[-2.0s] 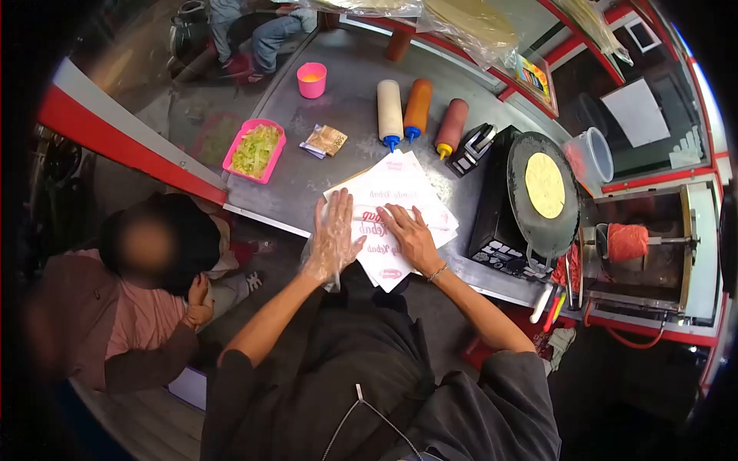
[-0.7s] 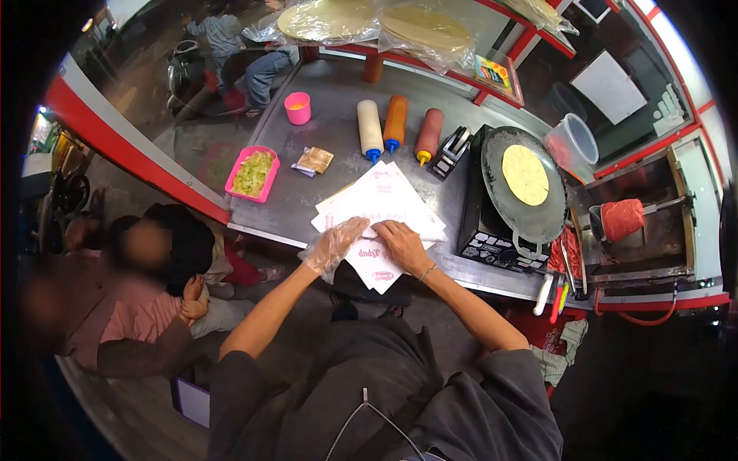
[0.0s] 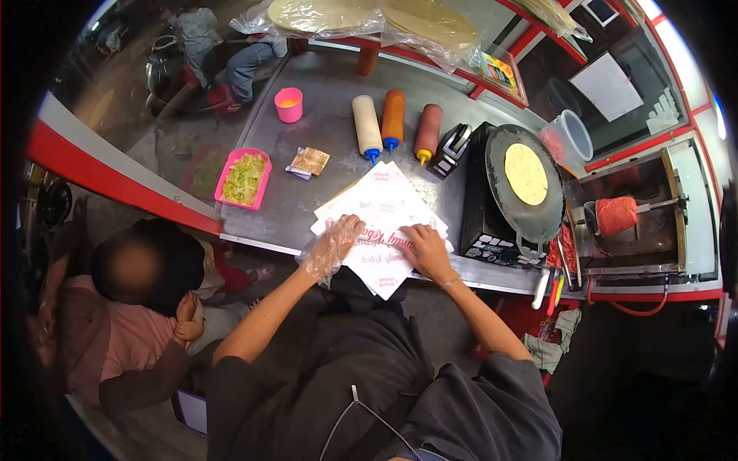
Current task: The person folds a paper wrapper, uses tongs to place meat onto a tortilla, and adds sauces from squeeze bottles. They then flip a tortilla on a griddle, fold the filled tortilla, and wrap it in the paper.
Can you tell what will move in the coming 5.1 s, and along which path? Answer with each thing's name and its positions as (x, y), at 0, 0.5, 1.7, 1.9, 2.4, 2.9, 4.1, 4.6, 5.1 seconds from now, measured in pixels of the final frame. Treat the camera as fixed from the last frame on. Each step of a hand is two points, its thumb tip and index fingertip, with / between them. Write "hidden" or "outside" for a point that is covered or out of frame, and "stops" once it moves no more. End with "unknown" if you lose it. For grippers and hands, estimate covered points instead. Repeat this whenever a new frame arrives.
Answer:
kebab roll in printed white paper: (381, 236) (378, 234) (400, 216) (391, 215) (395, 217) (408, 212) (379, 199) (371, 207) (350, 222)
metal tongs: (564, 260) (564, 260) (564, 260) (564, 260) (564, 260) (564, 260) (597, 200) (546, 146) (522, 61)
larger toasted tortilla: (526, 174) (526, 174) (526, 174) (526, 174) (526, 174) (526, 174) (526, 174) (517, 139) (437, 32)
left hand: (356, 243)/(362, 223) (353, 234)/(360, 222) (374, 225)/(386, 211) (374, 225)/(385, 212) (374, 226)/(384, 210) (390, 225)/(391, 204) (403, 194)/(399, 204) (395, 204)/(388, 214) (370, 221)/(358, 225)
right hand: (403, 244)/(408, 232) (379, 243)/(377, 226) (453, 155)/(450, 156) (443, 167)/(439, 171) (389, 210)/(407, 218) (487, 246)/(492, 241) (600, 212)/(599, 210) (557, 161)/(553, 166) (532, 80)/(536, 84)

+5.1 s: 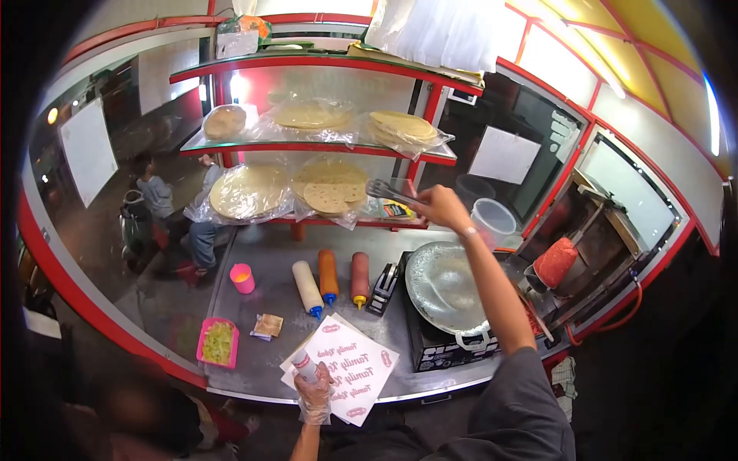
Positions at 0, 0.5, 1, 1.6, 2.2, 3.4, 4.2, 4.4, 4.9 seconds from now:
kebab roll in printed white paper: (307, 369) (313, 349) (306, 364) (318, 361) (337, 356) (354, 353) (346, 352) (343, 352) (338, 347)
metal tongs: (398, 196) (462, 133) (461, 131) (508, 254) (520, 289) (515, 327) stops
small pale tortilla: hidden (401, 124) (405, 123) (470, 260) (453, 289) stops
left hand: (322, 365)/(315, 370) (330, 349)/(327, 359) (326, 357)/(321, 364) (353, 346)/(351, 353) (371, 341)/(370, 351) (347, 350)/(345, 342) (347, 375)/(342, 375) (348, 374)/(342, 379) (354, 394)/(359, 368)
right hand: (413, 207)/(420, 207) (485, 142)/(477, 128) (482, 143)/(476, 129) (526, 261)/(519, 253) (520, 302)/(522, 289) (353, 352)/(354, 347) (357, 373)/(362, 371) (347, 361)/(349, 345) (346, 347)/(343, 332)

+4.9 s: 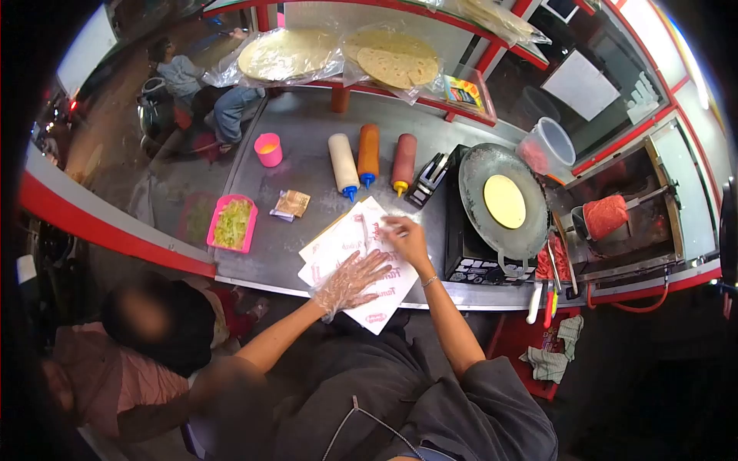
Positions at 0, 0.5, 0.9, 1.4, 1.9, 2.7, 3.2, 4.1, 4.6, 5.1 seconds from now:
kebab roll in printed white paper: (367, 236) (367, 239) (368, 239) (369, 236) (312, 180) stops
metal tongs: (552, 263) (552, 263) (552, 263) (552, 263) (552, 263) (555, 258) (567, 250) (562, 223) (539, 211) (549, 210)
larger toasted tortilla: (398, 67) (398, 67) (398, 67) (398, 67) (398, 67) (403, 67) (372, 65) (364, 256) (373, 262) (373, 262)
left hand: (376, 295)/(388, 266) (374, 298)/(390, 268) (374, 298)/(387, 268) (372, 297)/(378, 273) (316, 306)/(311, 296) (393, 65)/(385, 56) (384, 53)/(368, 47) (346, 251)/(339, 244) (305, 276)/(300, 273) (292, 290)/(295, 293)
right hand: (377, 239)/(377, 221) (421, 192)/(420, 194) (378, 248)/(379, 243) (364, 243)/(380, 224) (334, 187)/(343, 181) (555, 262)/(562, 259) (572, 269)/(575, 263) (569, 239)/(569, 230) (546, 230)/(547, 219) (553, 225)/(552, 217)

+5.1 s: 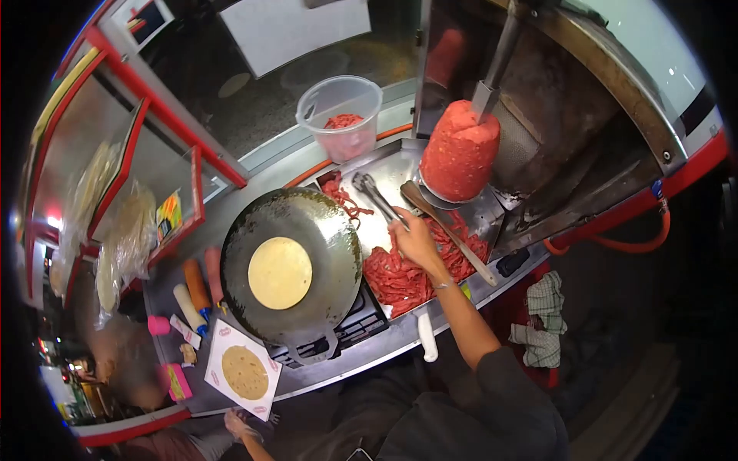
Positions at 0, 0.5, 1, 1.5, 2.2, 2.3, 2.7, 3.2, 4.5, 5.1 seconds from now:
metal tongs: (381, 202) (358, 196) (374, 188) (206, 324) (234, 392) (231, 391) (246, 398) (383, 247) (386, 188) (226, 376)
left hand: (227, 406)/(233, 405) (272, 423)/(280, 429) (239, 428)/(245, 430) (212, 379)/(191, 360) (224, 387)/(214, 377) (227, 387)/(218, 378) (227, 380)/(215, 368) (231, 377)/(226, 373) (228, 390)/(228, 391) (212, 373)/(205, 364)
right hand: (394, 221)/(393, 207) (376, 208)/(368, 206) (397, 208)/(390, 203) (250, 339)/(247, 322) (255, 395)/(247, 383) (254, 398)/(247, 385) (270, 404)/(260, 391) (402, 259)/(405, 245) (408, 213)/(399, 210) (254, 381)/(251, 371)

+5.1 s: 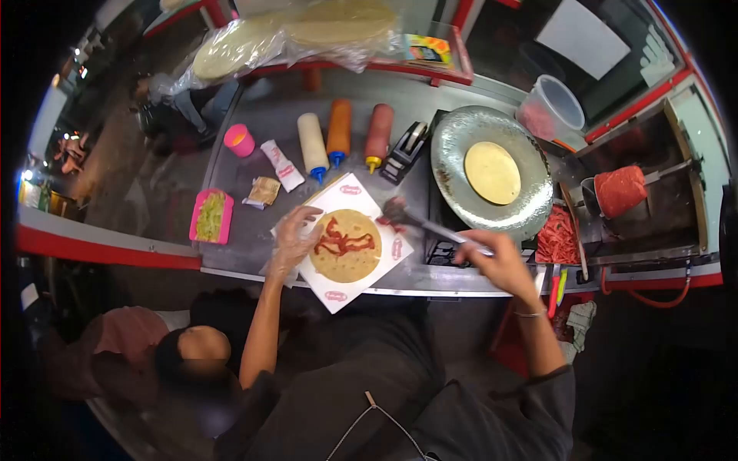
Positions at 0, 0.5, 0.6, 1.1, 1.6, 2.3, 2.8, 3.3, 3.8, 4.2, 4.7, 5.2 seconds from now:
metal tongs: (432, 228) (389, 263) (397, 261) (372, 256) (546, 222) (544, 166) (546, 166) (557, 174) (462, 231) (393, 261) (390, 246) (525, 215)
left hand: (319, 224)/(317, 209) (329, 267)/(325, 248) (324, 260)/(317, 243) (315, 258)/(316, 242) (319, 237)/(319, 226) (296, 265)/(288, 264) (304, 299)/(301, 301) (289, 303)/(285, 303) (333, 236)/(329, 227) (330, 257)/(328, 244) (331, 242)/(335, 230) (333, 232)/(331, 224)
right hand: (466, 248)/(456, 238) (406, 279)/(403, 265) (412, 277)/(410, 264) (392, 268)/(388, 255) (552, 259)/(554, 242) (544, 184)/(542, 176) (547, 184)/(539, 178) (564, 197)/(560, 189) (500, 248)/(490, 238) (410, 277)/(401, 259) (410, 265)/(406, 249) (549, 251)/(549, 227)

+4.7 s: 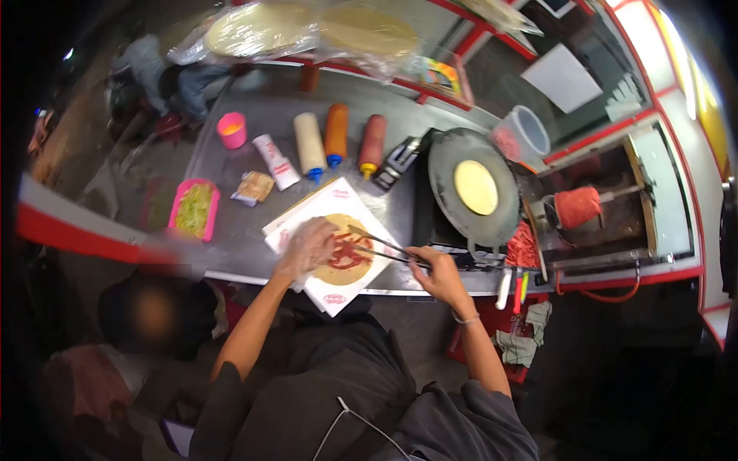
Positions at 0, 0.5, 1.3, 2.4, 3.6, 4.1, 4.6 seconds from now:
metal tongs: (386, 248) (500, 224) (530, 249) (512, 254) (512, 254) hidden hidden
red squeeze bottle with yellow cap: (371, 144) (371, 144) (371, 144) (417, 251) (393, 243) (382, 244) (360, 153)
left hand: (329, 242)/(333, 231) (334, 232)/(332, 224) (333, 247)/(332, 237) (323, 272)/(322, 254) (291, 266)/(287, 262) (277, 266)/(274, 264) (291, 280)/(287, 275)
right hand: (412, 264)/(408, 249) (523, 254)/(524, 234) (534, 262)/(538, 259) (393, 262)/(410, 231) (365, 260)/(377, 229) (354, 263)/(365, 237) (341, 157)/(368, 142)

